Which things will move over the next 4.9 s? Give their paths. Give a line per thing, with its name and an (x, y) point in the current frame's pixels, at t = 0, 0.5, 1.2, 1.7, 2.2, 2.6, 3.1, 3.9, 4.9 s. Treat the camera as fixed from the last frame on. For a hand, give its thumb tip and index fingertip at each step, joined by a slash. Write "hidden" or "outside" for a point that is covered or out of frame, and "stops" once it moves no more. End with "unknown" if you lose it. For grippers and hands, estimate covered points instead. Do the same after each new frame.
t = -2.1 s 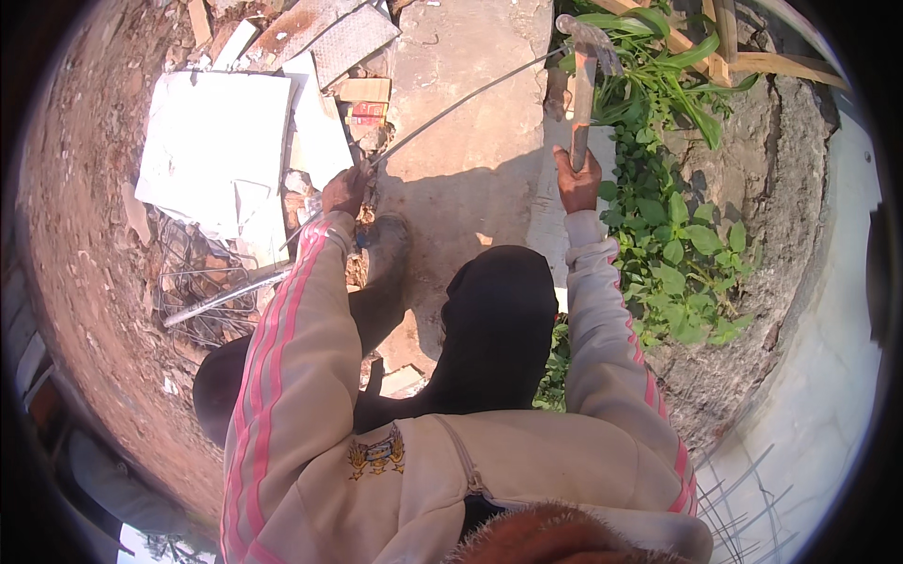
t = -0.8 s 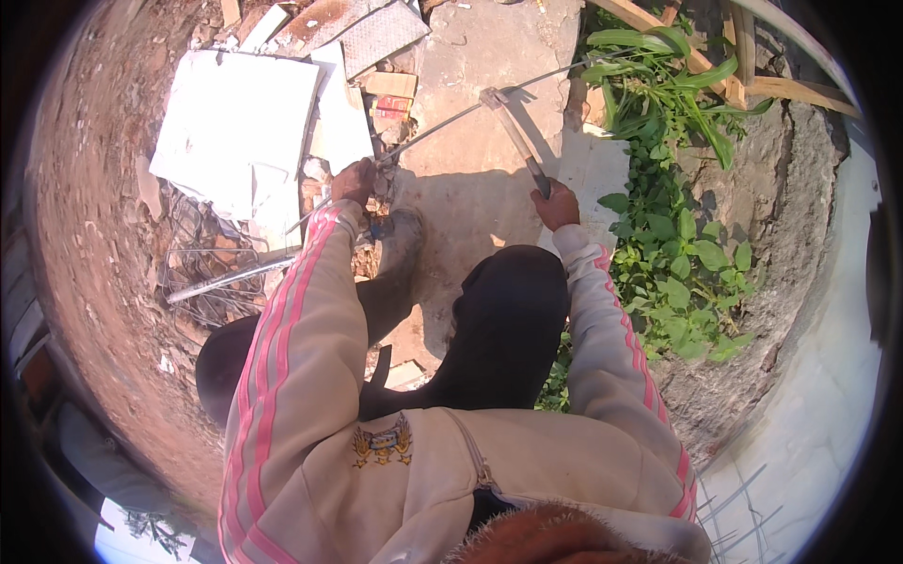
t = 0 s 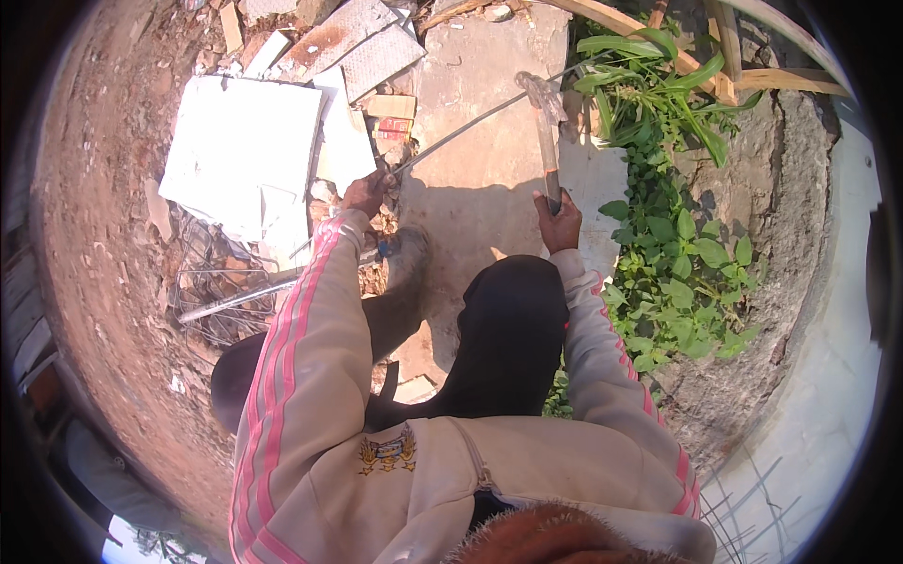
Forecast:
claw hammer: (546, 138) (545, 146) (387, 63) (322, 42) stops
thin steel rebar rod: (420, 155) (418, 164) (368, 220) (403, 246) (358, 300) (296, 384) (226, 426) hidden hidden
white pipe rebar bender with blue hook head: (257, 293) (257, 293) (257, 293) (257, 293) (237, 293) (28, 312) hidden hidden hidden
left hand: (391, 175)/(383, 171) (395, 182)/(381, 190) (335, 250)/(335, 254) (372, 284)/(371, 282) (346, 315)/(350, 316) (307, 423)/(318, 410) (264, 501)/(282, 495) unknown
right hand: (535, 196)/(544, 195) (542, 204)/(552, 203) (421, 84)/(419, 64) (326, 214)/(322, 201) (340, 276)/(342, 253) (168, 251)/(164, 210) unknown

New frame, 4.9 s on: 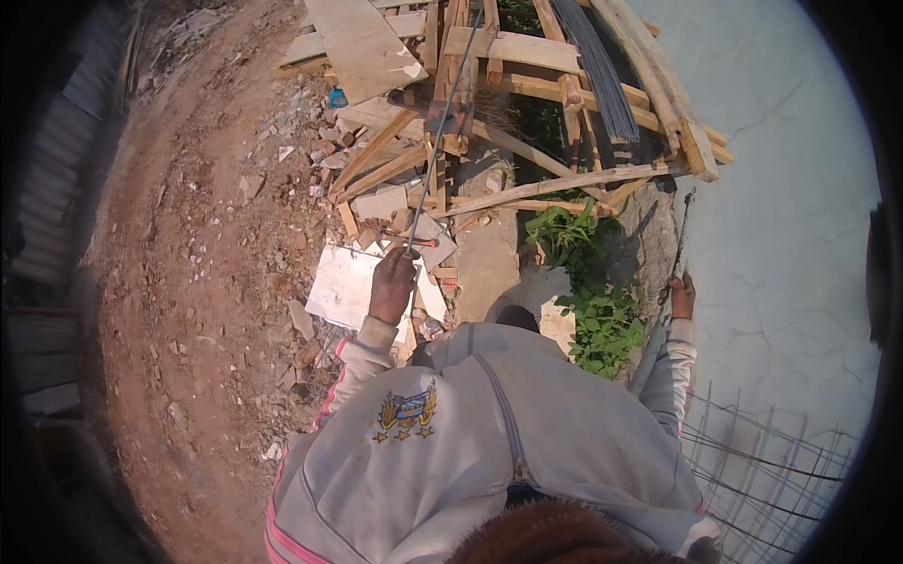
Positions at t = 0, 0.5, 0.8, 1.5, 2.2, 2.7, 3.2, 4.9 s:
thin steel rebar rod: (435, 152) (446, 124) (445, 116) (441, 115) (435, 112) (442, 138) (439, 147) (414, 211)
white pipe rebar bender with blue hook head: (669, 293) (673, 267) (647, 247) (642, 136) (623, 97) (551, 157) (525, 167) (499, 197)
left hand: (407, 255)/(418, 260) (424, 227)/(433, 227) (423, 214)/(430, 214) (420, 204)/(419, 201) (416, 208)/(411, 202) (435, 194)/(430, 188) (435, 189)/(430, 187) (369, 338)/(356, 337)
right hand: (671, 276)/(673, 272) (651, 294)/(653, 288) (621, 310)/(628, 299) (623, 212)/(629, 203) (616, 183)/(617, 170) (597, 231)/(600, 234) (591, 231)/(593, 224) (558, 267)/(563, 269)

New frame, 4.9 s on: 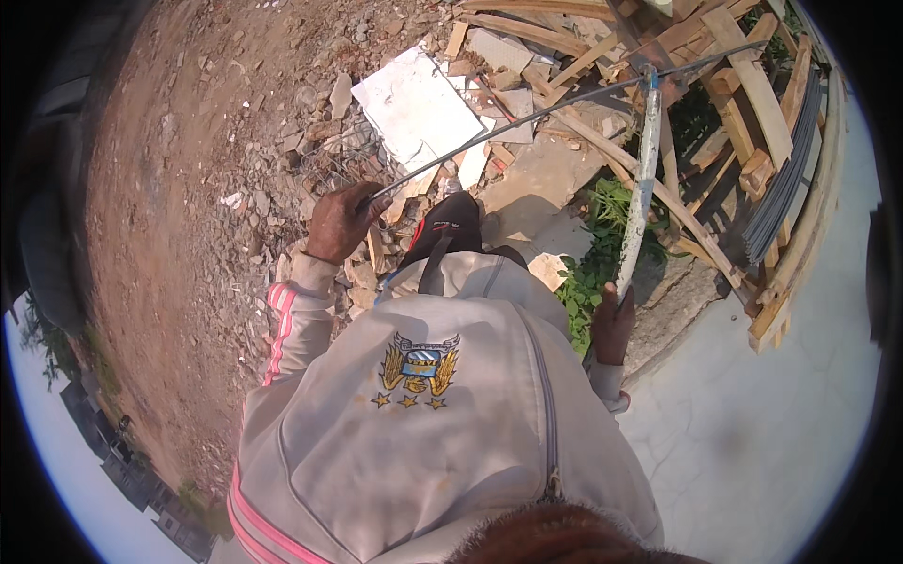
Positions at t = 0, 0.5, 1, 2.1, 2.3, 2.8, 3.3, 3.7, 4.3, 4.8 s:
thin steel rebar rod: (543, 113) (594, 95) (600, 46) (629, 48) (631, 41) (639, 55) (651, 64) hidden hidden (721, 67)
white pipe rebar bender with blue hook head: (641, 204) (614, 201) (558, 209) (489, 129) (481, 114) (477, 101) (516, 126) (563, 198) (790, 210) (618, 226)
left hand: (392, 199)/(380, 185) (353, 133)/(323, 146) outside outside outside outside outside outside unknown
right hand: (609, 285)/(610, 286) (565, 289)/(560, 304) (461, 234)/(449, 248) (400, 94)/(380, 117) (398, 75)/(378, 93) (404, 60)/(388, 86) (421, 101)/(428, 122) (483, 127)/(477, 139) (709, 124)/(726, 160) (518, 208)/(520, 229)

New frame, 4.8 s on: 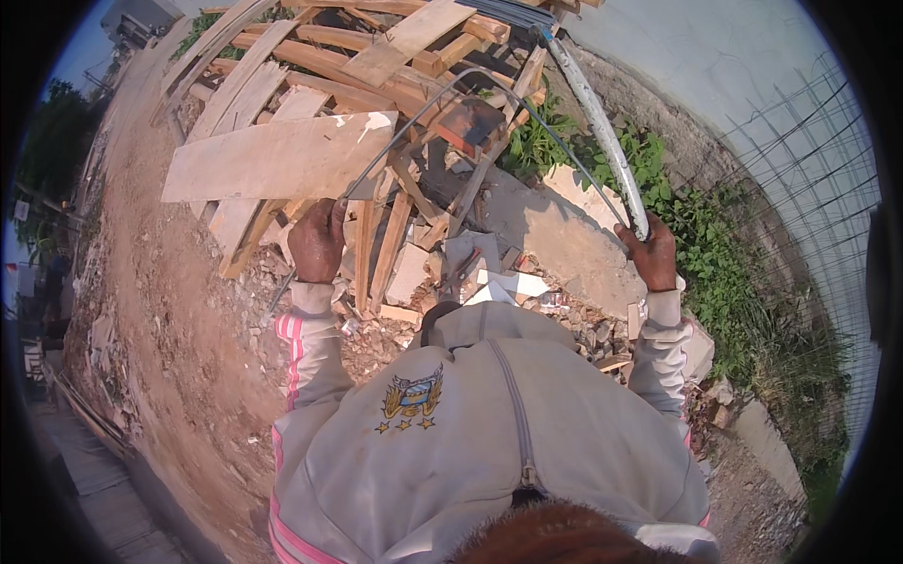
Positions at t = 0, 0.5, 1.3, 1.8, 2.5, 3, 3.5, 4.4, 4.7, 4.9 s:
thin steel rebar rod: (473, 70) (461, 113) (461, 111) (461, 106) (463, 110) (459, 110) (458, 110) (479, 111) (491, 105) (493, 110)
white pipe rebar bender with blue hook head: (611, 148) (595, 172) (599, 194) (582, 171) (611, 186) (607, 171) (615, 155) (633, 202) (618, 247) (572, 275)
left hand: (343, 203)/(334, 214) (337, 219)/(320, 225) (339, 187)/(330, 176) (433, 124)/(432, 114) (436, 124)/(436, 115) (431, 128)/(433, 117) (434, 128)/(436, 118) (447, 116)/(450, 107) (456, 109)/(459, 104) (455, 110)/(458, 105)
right hand: (618, 227)/(628, 224) (594, 251)/(610, 251) (580, 277)/(598, 286) (566, 249)/(586, 261) (651, 260)/(657, 250) (655, 200)/(658, 182) (657, 168)/(653, 146) (655, 233)/(668, 218) (615, 279)/(634, 272) (560, 310)/(582, 307)

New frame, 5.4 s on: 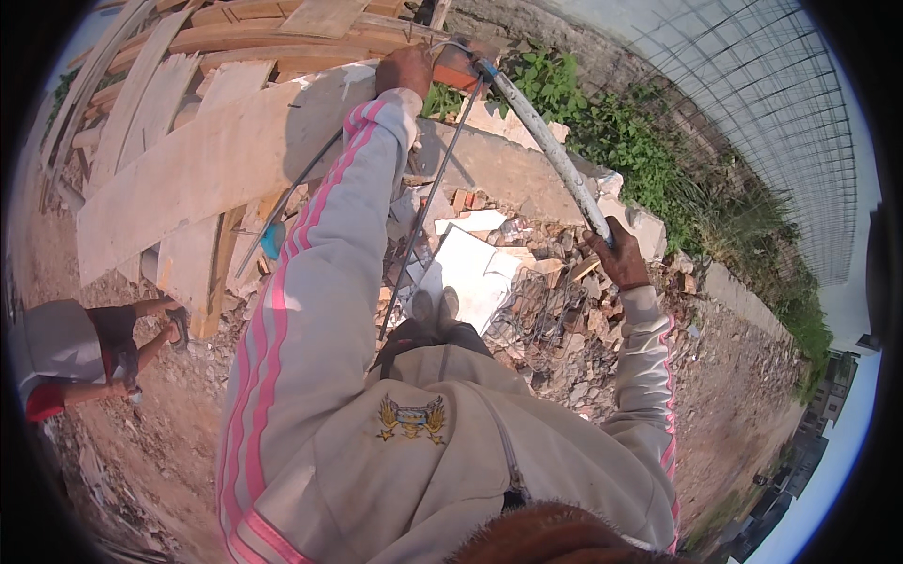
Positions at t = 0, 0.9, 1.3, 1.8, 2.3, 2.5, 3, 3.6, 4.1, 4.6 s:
thin steel rebar rod: (459, 47) (473, 53) (450, 52) (455, 53) (447, 46) (445, 42) (454, 44) (451, 2) (323, 43) outside
white pipe rebar bender with blue hook head: (574, 183) (571, 188) (557, 191) (548, 197) (545, 181) (543, 181) (540, 181) (610, 137) (547, 93) (544, 72)
left hand: (427, 56)/(424, 53) (438, 77)/(424, 52) (397, 210)/(399, 139) (372, 195)/(392, 152) (376, 199)/(389, 160) (392, 171)/(391, 131) (442, 124)/(425, 66) (495, 71)/outside (356, 49)/(358, 22) outside
right hand: (587, 234)/(599, 229) (577, 239)/(593, 240) (555, 250)/(572, 252) (544, 253)/(562, 259) (546, 257)/(566, 259) (544, 255)/(562, 255) (543, 254)/(557, 250) (565, 202)/(569, 201) (561, 171)/(566, 168) (552, 138)/(551, 124)

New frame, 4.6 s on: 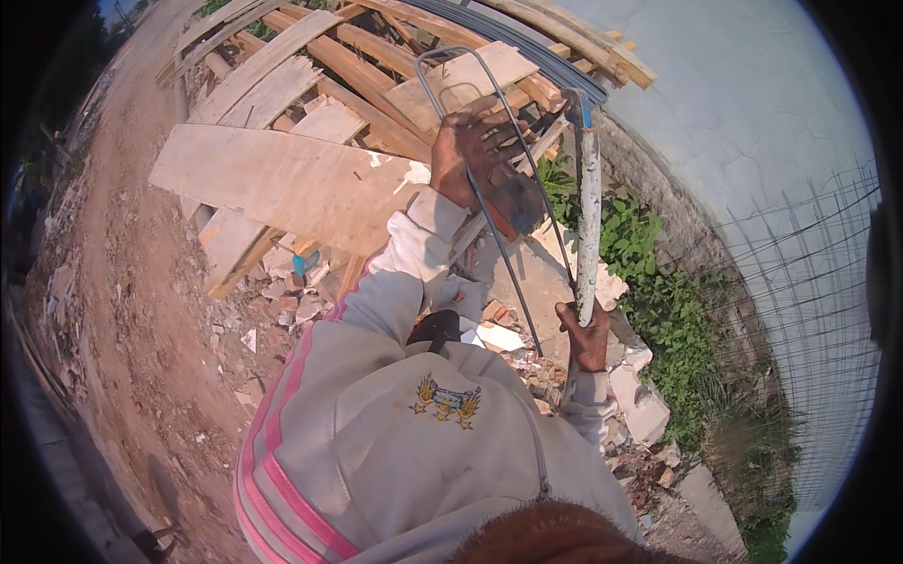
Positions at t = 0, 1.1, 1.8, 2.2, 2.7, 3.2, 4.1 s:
thin steel rebar rod: (459, 63) (435, 82) (438, 78) (445, 79) hidden hidden hidden
white pipe rebar bender with blue hook head: (588, 240) (577, 222) (571, 217) (569, 220) (630, 250) (615, 295) (628, 245)
left hand: (462, 107)/(496, 100) (415, 67)/(407, 58) (433, 67)/(432, 61) (447, 98)/(444, 71) unknown
right hand: (561, 307)/(571, 292) (549, 246)/(560, 257) (543, 240)/(553, 253) (542, 238)/(550, 250) (600, 289)/(612, 296) (638, 341)/(644, 336) (663, 259)/(666, 246)

